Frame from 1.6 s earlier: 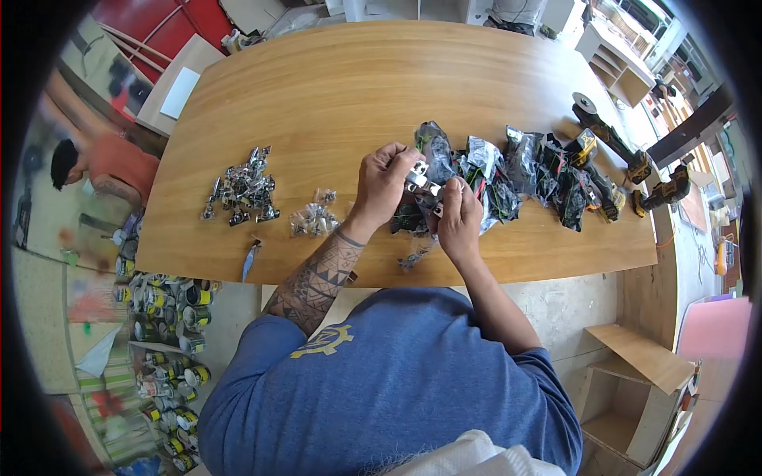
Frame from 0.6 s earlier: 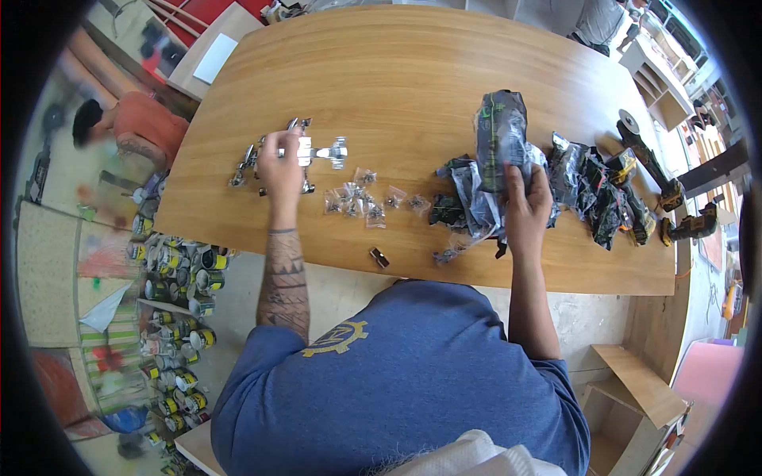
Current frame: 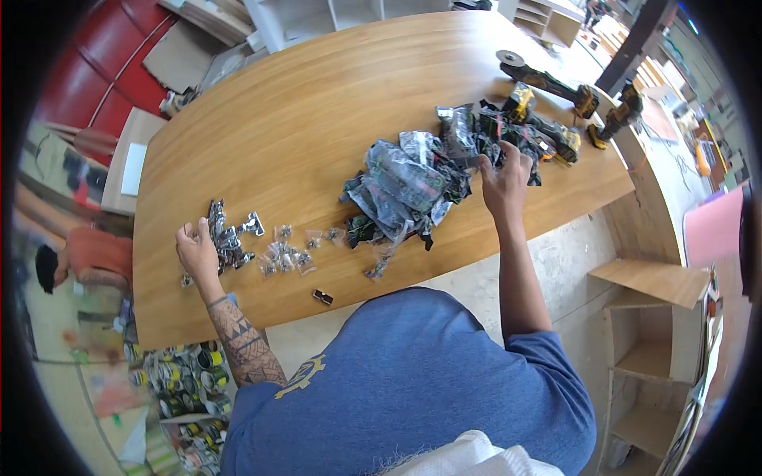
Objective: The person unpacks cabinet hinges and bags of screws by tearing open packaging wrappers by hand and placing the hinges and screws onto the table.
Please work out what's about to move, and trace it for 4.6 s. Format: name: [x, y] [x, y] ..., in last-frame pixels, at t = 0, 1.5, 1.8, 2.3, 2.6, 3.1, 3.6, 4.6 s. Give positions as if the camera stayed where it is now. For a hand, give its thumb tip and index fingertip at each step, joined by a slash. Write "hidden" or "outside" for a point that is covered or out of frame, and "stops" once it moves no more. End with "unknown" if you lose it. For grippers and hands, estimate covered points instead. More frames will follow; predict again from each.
black plastic wrapper with green print: hidden [453, 192] [438, 198] [442, 195] [442, 191] [447, 191] [532, 186] [514, 190]
left hand: [201, 218]/[187, 227] [440, 183]/[435, 173] [426, 179]/[419, 178] [424, 176]/[419, 165] [429, 179]/[421, 178] [436, 161]/[427, 162] [407, 141]/[414, 148] [419, 184]/[413, 180]
right hand: [480, 158]/[503, 145] [449, 186]/[447, 182] [443, 183]/[444, 181] [447, 172]/[450, 168] [447, 174]/[452, 166] [460, 188]/[455, 178] [562, 164]/[560, 164] [545, 165]/[539, 162]

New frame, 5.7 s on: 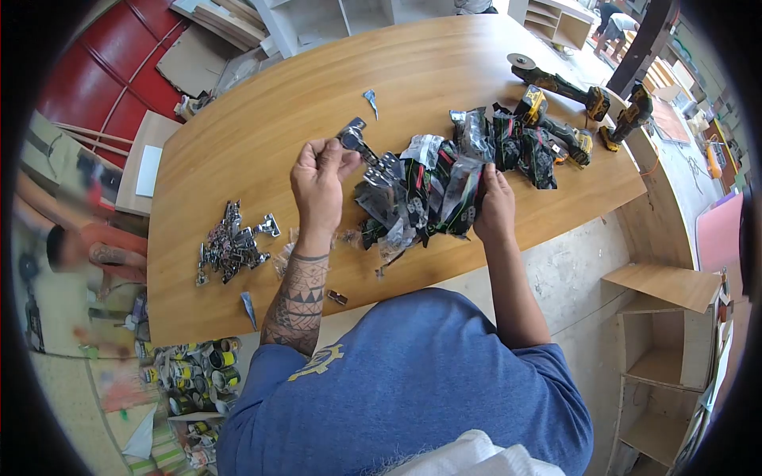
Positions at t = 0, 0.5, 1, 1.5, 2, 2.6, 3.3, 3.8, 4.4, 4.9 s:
black and silver plastic wrapper: [379, 200] [379, 200] [379, 200] [325, 206] [334, 158] stops
black plastic wrapper with green print: [461, 196] [441, 235] [447, 258] [447, 257] [445, 259] [478, 215] [222, 222] [201, 291] [215, 296] [221, 297]
silver cabinet hinge: [366, 151] [300, 178] [391, 167] [389, 164] [389, 164] [389, 164] [389, 164] [387, 163] [393, 165] [392, 148]
left hand: [332, 142]/[341, 145] [274, 166]/[279, 171] [377, 155]/[370, 153] [330, 182]/[320, 162] [362, 196]/[363, 181] [306, 222]/[303, 213] [241, 243]/[246, 239] [213, 298]/[217, 305] [217, 300]/[212, 308] [216, 304]/[214, 309]
right hand: [491, 163]/[476, 166] [432, 177]/[427, 175] [413, 230]/[429, 209] [414, 230]/[431, 212] [416, 229]/[431, 211] [489, 165]/[474, 156] [384, 145]/[390, 125] [387, 188]/[401, 166] [393, 178]/[409, 165] [393, 163]/[410, 156]

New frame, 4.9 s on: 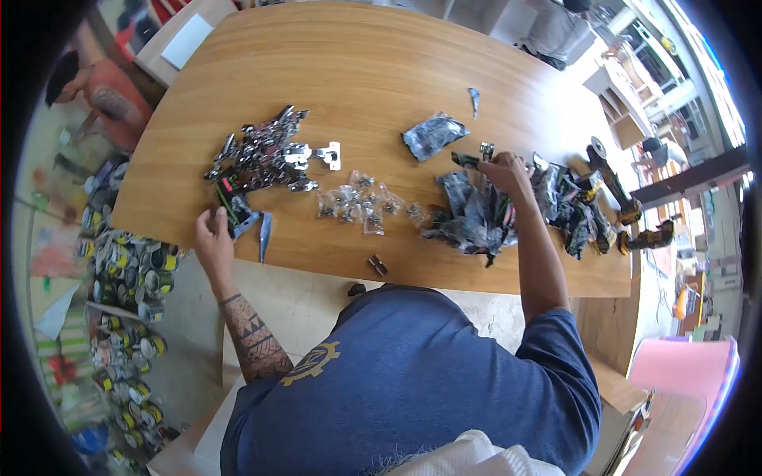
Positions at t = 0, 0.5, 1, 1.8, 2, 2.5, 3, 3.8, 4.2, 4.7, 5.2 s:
silver cabinet hinge: [487, 156] [442, 156] [443, 134] [329, 128] stops
gray translucent plastic wrapper: [545, 190] [545, 190] [545, 190] [545, 190] [545, 190] [544, 191] [569, 212] [561, 231] [549, 221] [520, 208] [545, 220]
black and green wrapper strip: [466, 159] [465, 144] [464, 146] stops
left hand: [220, 210]/[210, 213] [220, 210]/[212, 212] [219, 210]/[214, 211] [217, 210]/[210, 208] [206, 210]/[201, 211] [309, 168]/[304, 147] [555, 199]/[559, 187] [565, 212]/[572, 200] [551, 202]/[546, 195] [490, 146]/[482, 142] [555, 199]/[549, 193]
right hand: [482, 169]/[494, 171] [476, 155]/[487, 130] [441, 151]/[446, 139] [378, 116]/[388, 97] [497, 127]/[518, 119] [551, 179]/[558, 176] [581, 205]/[584, 206] [570, 211]/[565, 207] [559, 202]/[562, 200] [554, 213]/[558, 214] [565, 202]/[558, 200]

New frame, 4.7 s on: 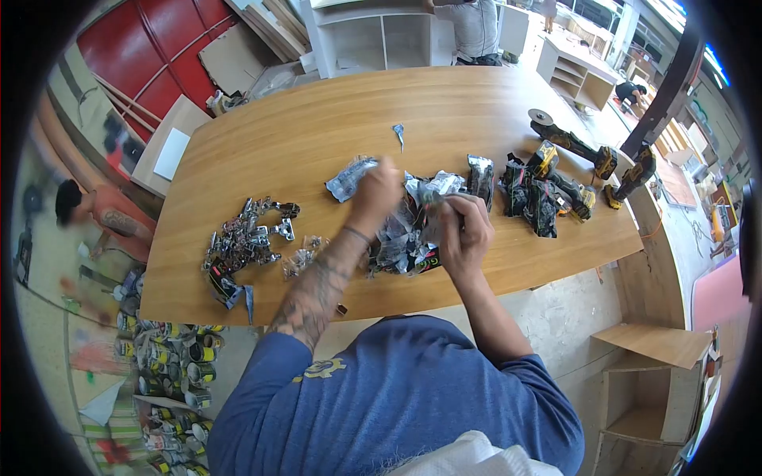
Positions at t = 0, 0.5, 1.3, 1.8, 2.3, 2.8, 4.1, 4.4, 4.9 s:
gray translucent plastic wrapper: [429, 214] [448, 214] [530, 215] [433, 216] [360, 214] [348, 207] [460, 203] stops
silver cabinet hinge: hidden hidden hidden hidden [344, 210] [307, 211] [262, 224] [262, 224] hidden
left hand: [394, 172]/[388, 172] [443, 190]/[441, 188] [425, 204]/[420, 208] [425, 216]/[420, 203] [354, 210]/[346, 205] [296, 207]/[302, 212] [239, 194]/[237, 194] [365, 187]/[358, 181] [387, 200]/[385, 199]
right hand: [444, 204]/[447, 203] [461, 188]/[459, 189] [559, 190]/[552, 187] [455, 176]/[446, 179] [363, 176]/[358, 183] [361, 184]/[359, 201] [520, 187]/[521, 188] [526, 198]/[532, 200] [518, 213]/[534, 208]

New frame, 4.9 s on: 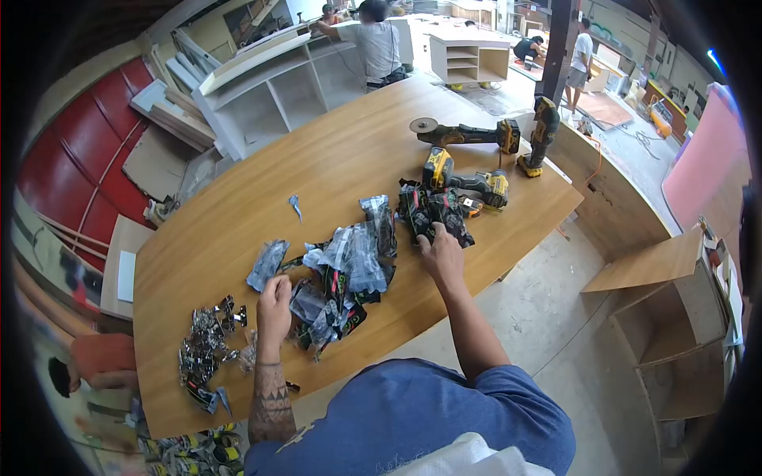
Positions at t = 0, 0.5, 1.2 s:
left hand: [288, 284]/[289, 281] [356, 367]/[355, 364] outside
right hand: [423, 238]/[438, 224] [313, 308]/[310, 301] [329, 431]/[333, 420]

